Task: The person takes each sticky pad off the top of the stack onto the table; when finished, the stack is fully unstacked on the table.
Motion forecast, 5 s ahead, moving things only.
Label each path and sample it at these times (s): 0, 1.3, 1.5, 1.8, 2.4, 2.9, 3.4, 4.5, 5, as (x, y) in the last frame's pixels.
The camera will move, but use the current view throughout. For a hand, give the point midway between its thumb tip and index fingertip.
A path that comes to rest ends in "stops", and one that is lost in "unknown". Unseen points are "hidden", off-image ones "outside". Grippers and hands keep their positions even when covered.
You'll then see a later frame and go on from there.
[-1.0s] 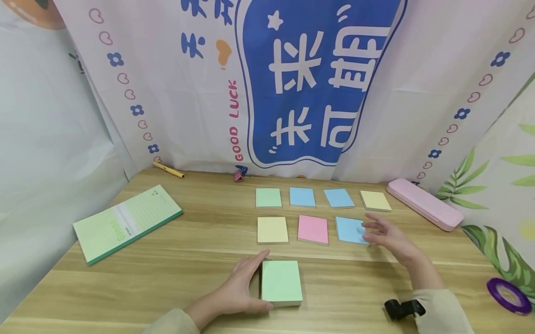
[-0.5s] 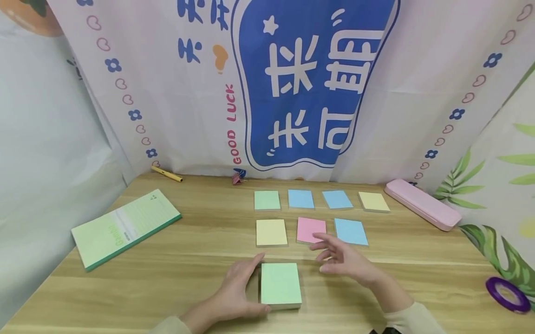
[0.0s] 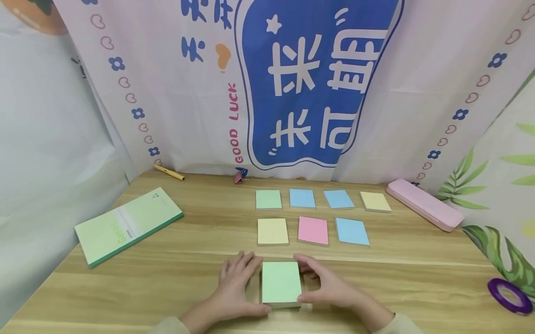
green sticky note pad: (282, 282) (301, 275) (313, 269) (356, 240) (396, 234) stops
right hand: (289, 273) (305, 271) (320, 265) (362, 241) (402, 233) (399, 233) (400, 222) (291, 267) (284, 279)

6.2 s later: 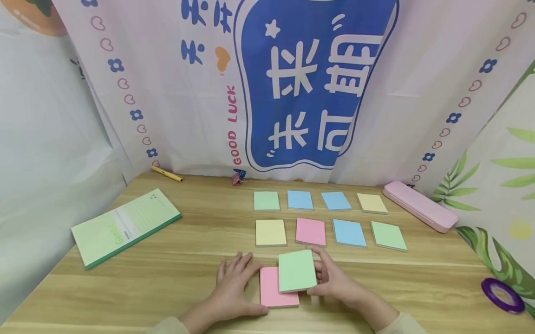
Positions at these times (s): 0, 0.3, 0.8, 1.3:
green sticky note pad: (297, 270) (312, 264) (329, 277) (329, 278)
right hand: (300, 267) (317, 262) (334, 272) (337, 274)

